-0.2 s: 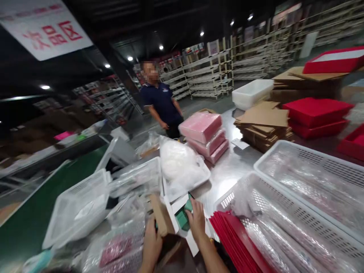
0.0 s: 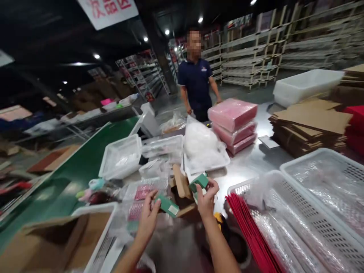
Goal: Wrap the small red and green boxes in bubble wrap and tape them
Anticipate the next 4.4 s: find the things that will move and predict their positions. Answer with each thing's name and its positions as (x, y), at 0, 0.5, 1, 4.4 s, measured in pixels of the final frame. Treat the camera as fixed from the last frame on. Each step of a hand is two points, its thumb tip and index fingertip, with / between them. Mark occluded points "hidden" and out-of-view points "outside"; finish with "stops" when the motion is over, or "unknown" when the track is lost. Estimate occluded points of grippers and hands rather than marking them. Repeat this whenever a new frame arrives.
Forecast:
small green box: (167, 205) outside outside outside
small green box: (199, 183) outside outside outside
bubble wrap piece: hidden outside outside (144, 269)
left hand: (160, 198)/(159, 191) outside/(128, 265) outside outside
right hand: (200, 185)/(208, 178) outside/(127, 271) outside outside

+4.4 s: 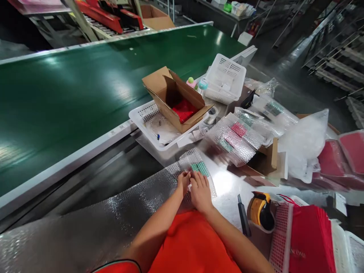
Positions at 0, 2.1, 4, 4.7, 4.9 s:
small green box: (195, 168) (210, 168) (197, 181) hidden hidden
small green box: (202, 168) (215, 166) hidden hidden hidden
pair of small red boxes: hidden hidden (203, 174) (214, 170) (204, 173)
bubble wrap piece: (196, 168) (209, 170) (201, 176) (211, 171) (204, 173)
long bubble wrap sheet: (114, 220) (155, 206) (133, 229) (140, 211) (130, 221)
left hand: (193, 169)/(190, 174) (212, 166)/(206, 167) (199, 176)/(194, 178) unknown

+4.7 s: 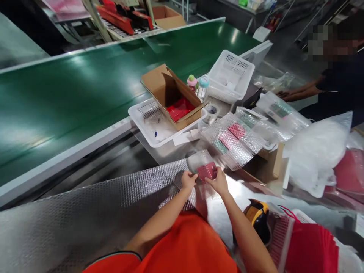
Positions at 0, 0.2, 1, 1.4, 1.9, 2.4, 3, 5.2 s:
pair of small red boxes: (207, 171) (197, 174) (207, 172) (206, 173) (208, 173) (208, 173) (208, 173) (200, 175)
bubble wrap piece: (205, 173) (198, 174) (209, 175) (207, 176) (210, 178) (210, 178) (210, 178) (200, 181)
long bubble wrap sheet: (119, 205) (110, 213) (121, 207) (130, 203) (130, 200) (122, 202) (123, 206) hidden
black utility knife: hidden (235, 218) (235, 218) (235, 218) (236, 218) (185, 173) (208, 222) (243, 235)
right hand: (205, 179)/(212, 171) (196, 182)/(203, 174) (203, 181)/(210, 169) (204, 182)/(210, 171) (237, 225)/(239, 218) (192, 178)/(190, 165) (215, 232)/(210, 213) (199, 186)/(205, 175)

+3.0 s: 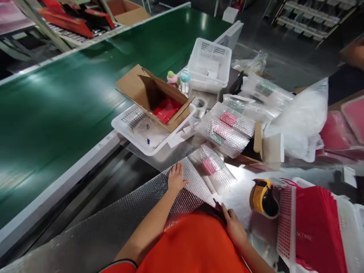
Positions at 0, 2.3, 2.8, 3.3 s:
pair of small red boxes: (209, 166) (203, 169) (200, 177) (195, 177)
bubble wrap piece: (213, 170) (204, 175) (192, 179) (190, 179)
black utility knife: (220, 211) (255, 213) stops
left hand: (186, 180)/(181, 164) (201, 165)/(200, 169) (196, 183)/(199, 176) (190, 186)/(195, 178)
right hand: (229, 218)/(220, 202) (204, 180)/(207, 168) (224, 193)/(223, 187) (260, 202)/(257, 202)

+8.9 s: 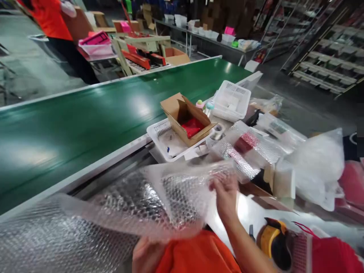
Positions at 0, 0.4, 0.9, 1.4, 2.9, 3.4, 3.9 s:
long bubble wrap sheet: (142, 205) (170, 212) (164, 207) (165, 213) hidden hidden hidden
left hand: (162, 225)/(171, 238) (205, 213)/(205, 214) (197, 202)/(196, 194) (199, 206)/(204, 191) unknown
right hand: (213, 180)/(222, 171) (242, 177)/(254, 172) (232, 191)/(237, 189) unknown

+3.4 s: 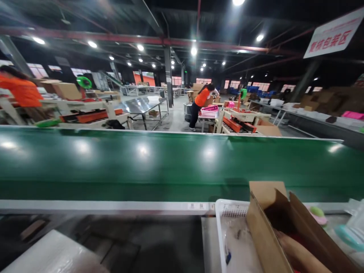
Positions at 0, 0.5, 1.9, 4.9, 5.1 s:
pair of small red boxes: hidden (291, 238) outside outside outside

